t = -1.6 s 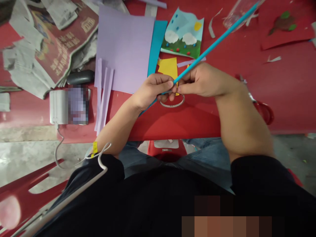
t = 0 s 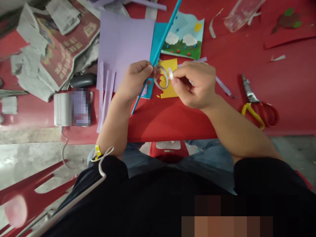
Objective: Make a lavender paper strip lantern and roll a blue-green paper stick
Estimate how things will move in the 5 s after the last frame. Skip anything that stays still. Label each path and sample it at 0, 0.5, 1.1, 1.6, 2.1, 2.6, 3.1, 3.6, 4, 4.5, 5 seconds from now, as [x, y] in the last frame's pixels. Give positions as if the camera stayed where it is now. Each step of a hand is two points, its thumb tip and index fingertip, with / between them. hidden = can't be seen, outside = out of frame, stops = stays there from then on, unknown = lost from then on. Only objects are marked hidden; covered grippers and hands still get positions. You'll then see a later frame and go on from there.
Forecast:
blue-green rolled paper stick: [157, 55] [142, 53] [153, 57] [157, 57] [169, 61] [174, 60] [177, 61] [179, 64] [174, 62] [171, 60] [181, 66]
thin grey tape roll: [161, 78] [151, 72] stops
left hand: [155, 66]/[155, 75] [140, 59]/[146, 66] [154, 58]/[156, 72] [156, 59]/[158, 74] [166, 70]/[166, 76] [168, 71]/[166, 79] [168, 74]/[165, 83] [173, 78]/[165, 83] [169, 74]/[164, 82] [170, 74]/[168, 81] [173, 80]/[169, 84]
right hand: [172, 81]/[169, 84] [169, 74]/[170, 80] [168, 74]/[170, 83] [167, 72]/[174, 82] [164, 71]/[175, 80] [163, 75]/[176, 84] [168, 79]/[175, 85] [163, 83]/[176, 85] [163, 81]/[172, 84] [167, 78]/[173, 83] [169, 78]/[175, 83]

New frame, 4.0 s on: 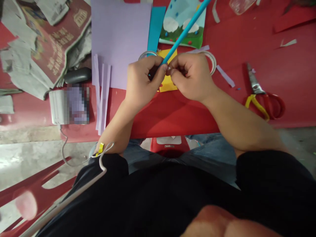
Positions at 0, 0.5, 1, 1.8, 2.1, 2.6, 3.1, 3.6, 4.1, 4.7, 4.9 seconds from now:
blue-green rolled paper stick: [173, 50] [170, 48] [180, 54] [201, 67] [196, 58] [184, 53] [182, 53] [150, 43] [158, 46] [164, 50] [172, 56]
small white piece of tape: [169, 67] [170, 65] hidden hidden hidden hidden hidden [166, 56] [164, 59] [165, 63] hidden
left hand: [168, 65]/[163, 74] [169, 64]/[167, 73] [172, 71]/[168, 76] [171, 75]/[176, 75] [172, 76]/[175, 72] [171, 74]/[171, 73] [169, 72]/[173, 68] [150, 55]/[153, 57] [158, 63]/[159, 64] [158, 68]/[164, 67] [166, 78]/[168, 73]
right hand: [161, 73]/[172, 77] [166, 70]/[172, 75] [168, 69]/[175, 75] [171, 71]/[176, 73] [170, 70]/[176, 72] [167, 74]/[179, 74] [170, 74]/[176, 77] [167, 69]/[170, 74] [168, 73]/[169, 77] [165, 69]/[170, 73] [166, 67]/[173, 72]

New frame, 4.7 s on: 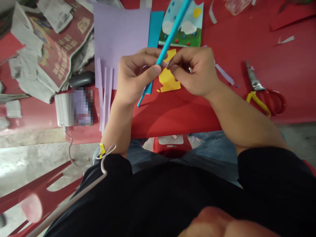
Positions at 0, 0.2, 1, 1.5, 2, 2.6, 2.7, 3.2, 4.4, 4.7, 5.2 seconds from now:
blue-green rolled paper stick: [164, 51] [172, 56] [161, 48] [165, 51] [164, 50] [167, 50] [171, 55] [175, 54] [176, 57] [178, 56] [179, 56]
small white piece of tape: [165, 64] hidden hidden hidden [184, 45] [181, 57] [179, 60] [169, 67] stops
left hand: [159, 68]/[165, 67] [167, 78]/[169, 73] [160, 65]/[160, 66] [162, 58]/[166, 66] [164, 58]/[164, 67] [167, 60]/[166, 68] [168, 65]/[169, 68] [170, 67]/[168, 72] [168, 72]/[169, 66] [169, 72]/[171, 69] [169, 69]/[173, 70]
right hand: [166, 69]/[171, 73] [166, 67]/[173, 72] [165, 71]/[172, 67] [168, 69]/[175, 72] [184, 49]/[185, 56] [184, 59]/[181, 63] [183, 61]/[181, 66] [168, 72]/[175, 72] [171, 70]/[177, 75] [172, 68]/[176, 75] [172, 67]/[178, 73]

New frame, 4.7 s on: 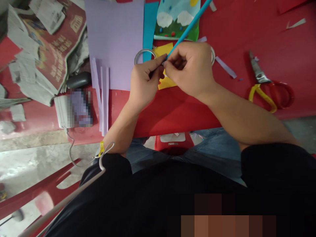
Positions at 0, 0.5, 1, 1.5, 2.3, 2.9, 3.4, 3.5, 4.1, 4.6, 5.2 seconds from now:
blue-green rolled paper stick: [173, 50] [174, 50] [169, 51] [165, 48] [171, 52] [162, 52] [162, 53] [163, 52] [159, 49] [166, 52] [170, 53]
small white piece of tape: [163, 63] [162, 63] [162, 62] [160, 59] [161, 61] [158, 59] [157, 59] [157, 59] [158, 59] [158, 59] hidden
left hand: [165, 69]/[167, 65] [165, 65]/[169, 66] [165, 66]/[169, 56] [160, 64]/[165, 55] [167, 65]/[169, 57] [163, 61]/[166, 52] [162, 60]/[165, 51] [163, 61]/[165, 50] [156, 60]/[161, 46] [165, 63]/[162, 57] [167, 65]/[162, 61]
right hand: [167, 64]/[172, 71] [167, 62]/[173, 69] [164, 63]/[166, 70] [165, 64]/[165, 64] [167, 64]/[172, 67] [165, 66]/[165, 72] [167, 64]/[158, 67] [166, 65]/[157, 66] [161, 68]/[157, 68] [169, 46]/[170, 41] [165, 46]/[171, 50]

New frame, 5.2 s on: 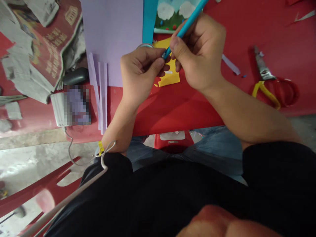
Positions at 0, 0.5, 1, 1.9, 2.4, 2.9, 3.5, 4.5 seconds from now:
blue-green rolled paper stick: [172, 47] [172, 47] [174, 48] [177, 48] [179, 47] [181, 50] [168, 50] [160, 52]
left hand: [169, 60]/[163, 56] [169, 54]/[165, 58] [167, 58]/[165, 60] [172, 67]/[169, 62] [166, 64]/[163, 61] [170, 67]/[167, 63] [159, 41]/[161, 61] [152, 34]/[160, 56]
right hand: [167, 38]/[174, 43] [167, 43]/[174, 47] [165, 40]/[180, 51] [168, 37]/[186, 50] [169, 34]/[185, 49] [172, 25]/[181, 59] [169, 66]/[172, 57] [164, 68]/[166, 60]

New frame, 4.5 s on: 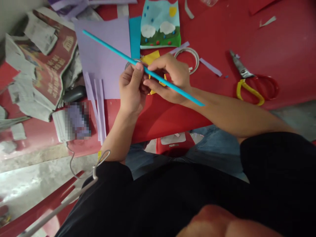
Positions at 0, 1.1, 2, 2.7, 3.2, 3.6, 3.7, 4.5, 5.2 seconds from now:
blue-green rolled paper stick: [143, 68] [147, 65] [134, 68] [134, 60] [132, 57] [131, 52] [131, 54] [158, 62] [158, 63]
left hand: [135, 56]/[145, 71] [135, 61]/[148, 76] [129, 57]/[139, 79] [130, 58]/[141, 72] [140, 63]/[137, 79] [138, 63]/[138, 75] [139, 64]/[137, 77] [151, 67]/[151, 82] [159, 80]/[156, 85]
right hand: [148, 81]/[150, 74] [148, 98]/[140, 96] [145, 98]/[139, 97] [135, 89]/[147, 90] [138, 95]/[146, 94] [138, 92]/[149, 95] [138, 92]/[149, 95] [155, 29]/[161, 54] [161, 22]/[165, 50]

